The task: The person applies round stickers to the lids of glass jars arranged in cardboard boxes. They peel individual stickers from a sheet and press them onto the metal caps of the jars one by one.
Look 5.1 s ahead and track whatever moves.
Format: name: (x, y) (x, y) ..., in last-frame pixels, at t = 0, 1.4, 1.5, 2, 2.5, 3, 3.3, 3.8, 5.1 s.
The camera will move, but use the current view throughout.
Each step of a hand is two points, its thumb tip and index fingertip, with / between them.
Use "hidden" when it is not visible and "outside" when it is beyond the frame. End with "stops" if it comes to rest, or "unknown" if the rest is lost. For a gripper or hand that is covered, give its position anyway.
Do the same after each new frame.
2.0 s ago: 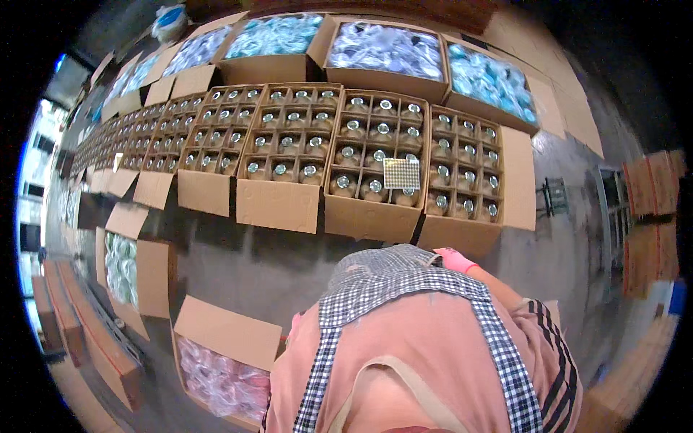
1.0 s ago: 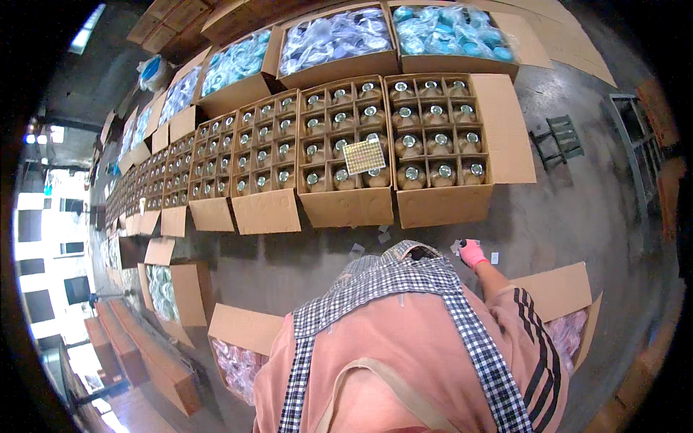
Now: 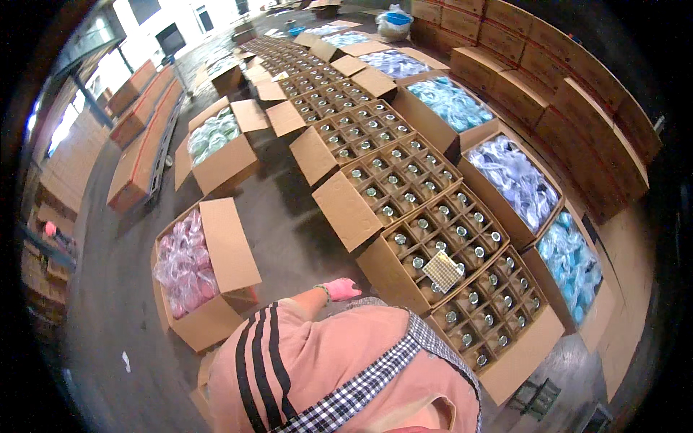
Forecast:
sheet of round gold holographic stickers: (443, 271) (443, 271) (443, 271) (443, 271) (443, 271) (443, 271) (443, 271) (443, 271) (444, 306)
left hand: (362, 294)/(352, 291) (394, 312)/(392, 312) (382, 320)/(380, 318) (341, 344)/(339, 340) (349, 356)/(341, 352) (406, 302)/(416, 296) (396, 311)/(406, 317) (413, 311)/(425, 311) (439, 291)/(442, 285)
right hand: (434, 354)/(435, 354) (433, 343)/(435, 345) (432, 352)/(434, 354) (414, 399)/(415, 400) (418, 422)/(410, 420) (437, 361)/(448, 356) (441, 353)/(447, 354) (445, 353)/(452, 352) (449, 320)/(458, 316)

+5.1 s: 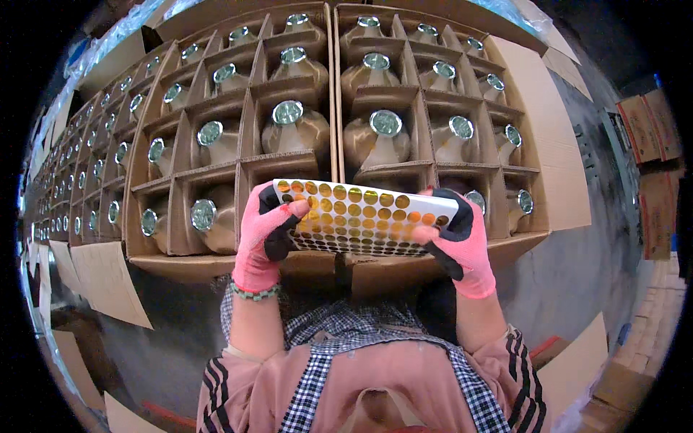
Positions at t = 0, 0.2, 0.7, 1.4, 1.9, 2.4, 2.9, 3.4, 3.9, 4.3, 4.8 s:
sheet of round gold holographic stickers: (357, 219) (350, 234) (357, 232) (355, 243) stops
left hand: (297, 205)/(295, 182) (298, 217)/(310, 178) (308, 220)/(309, 195) (313, 222)/(304, 205) (322, 215)/(320, 192) (332, 214)/(337, 189) (335, 215)/(342, 199) (327, 221)/(327, 201) (321, 216)/(316, 195) (316, 213)/(308, 192) (345, 205)/(345, 199)
right hand: (412, 236)/(417, 196) (401, 233)/(405, 200) (412, 209)/(412, 203) (400, 224)/(409, 199) (407, 220)/(415, 192) (408, 218)/(410, 204) (402, 224)/(414, 213) (401, 235)/(410, 226) (403, 234)/(408, 219) (414, 226)/(414, 216) (445, 102)/(446, 84)

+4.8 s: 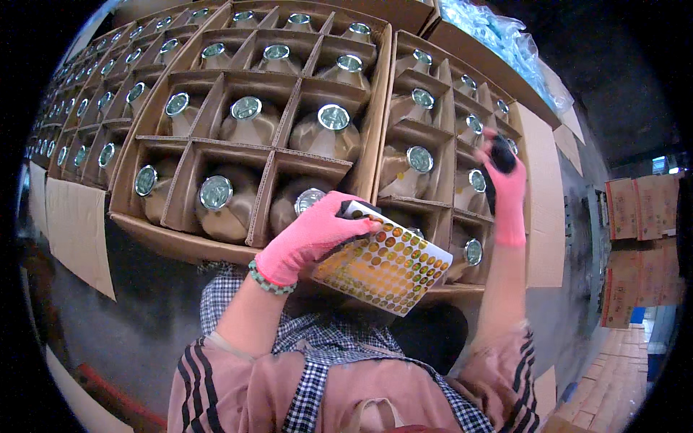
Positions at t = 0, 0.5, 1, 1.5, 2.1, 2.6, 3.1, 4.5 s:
sheet of round gold holographic stickers: (383, 260) (383, 268) (378, 271) (385, 271) (378, 270) (377, 271) (385, 271) (466, 172)
left hand: (376, 226)/(371, 219) (387, 237)/(382, 232) (380, 247)/(376, 233) (371, 251)/(376, 239) (380, 240)/(379, 231) (388, 244)/(386, 235) (389, 245)/(388, 231) (447, 144)/(444, 134)
right hand: (476, 156)/(481, 140) (454, 132)/(458, 126) (446, 143)/(451, 135) (445, 145)/(450, 139) (438, 111)/(441, 102) (419, 112)/(408, 102) (471, 125)/(482, 110) (517, 162)/(507, 152)

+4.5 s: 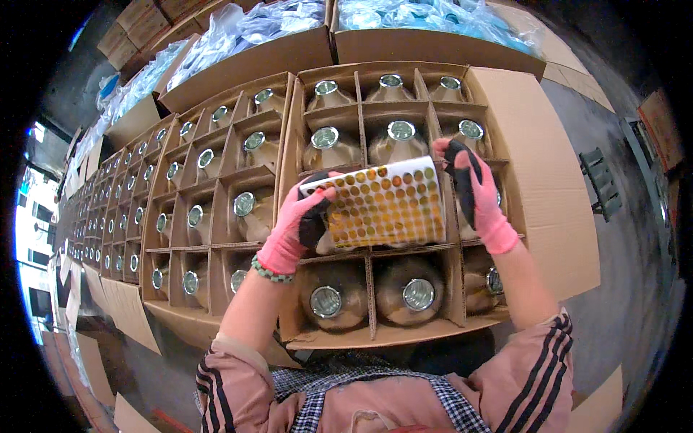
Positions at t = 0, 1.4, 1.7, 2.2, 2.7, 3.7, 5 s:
sheet of round gold holographic stickers: (379, 206) (390, 257) (393, 276) (385, 263) (387, 257) (394, 255) (382, 234)
left hand: (330, 190)/(337, 175) (345, 250)/(360, 234) (357, 266)/(363, 254) (358, 250)/(361, 239) (357, 241)/(358, 228) (347, 227)/(337, 211) (355, 211)/(362, 203)
right hand: (448, 160)/(437, 150) (447, 244)/(448, 213) (436, 251)/(445, 227) (426, 254)/(436, 243) (432, 237)/(434, 227) (468, 98)/(471, 94) (403, 207)/(421, 192)

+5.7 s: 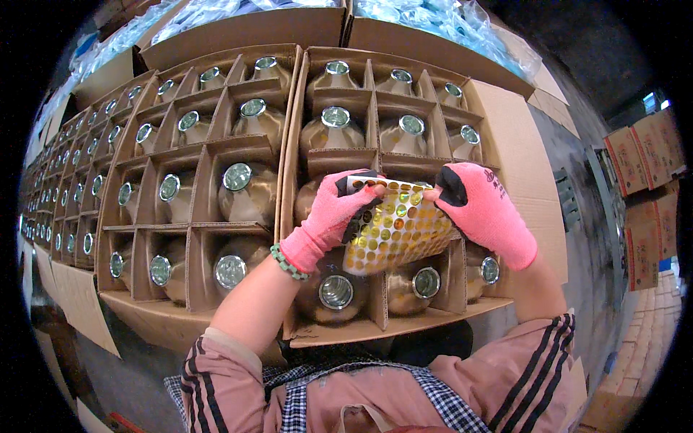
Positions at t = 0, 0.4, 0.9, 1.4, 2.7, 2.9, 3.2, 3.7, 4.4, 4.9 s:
sheet of round gold holographic stickers: (396, 225) (403, 224) (408, 224) (405, 222) (415, 214) (408, 204) (398, 205) (395, 217) (405, 214) (404, 221)
right hand: (432, 192)/(451, 190) (435, 198)/(450, 195) (439, 201)/(444, 191) (441, 199)/(444, 187) (405, 64)/(412, 62) (421, 141)/(436, 125) (421, 174)/(432, 165) (414, 175)/(435, 170) (417, 182)/(442, 180) (423, 191)/(441, 184)

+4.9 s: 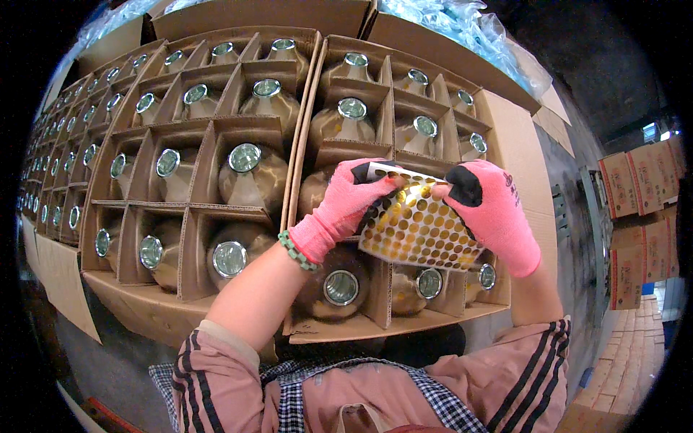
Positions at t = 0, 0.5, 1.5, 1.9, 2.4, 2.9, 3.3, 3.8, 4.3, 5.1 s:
sheet of round gold holographic stickers: (418, 221) (418, 214) (405, 222) (399, 226) (422, 222) (396, 186) (289, 345) (218, 381) (198, 374) (201, 375)
left hand: (400, 181)/(399, 175) (398, 180)/(398, 175) (405, 183)/(404, 185) (407, 185)/(404, 189) (403, 181)/(401, 181) (345, 159)/(345, 154) (212, 364)/(218, 330) (204, 352)/(206, 339) (184, 352)/(188, 337) (191, 346)/(191, 336)
right hand: (442, 193)/(459, 188) (448, 188)/(454, 176) (348, 71)/(354, 61) (353, 61)/(348, 52) (477, 257)/(491, 239) (398, 356)/(404, 349) (319, 378)/(335, 330) (233, 383)/(246, 379) (213, 365)/(219, 361) (227, 361)/(212, 352)

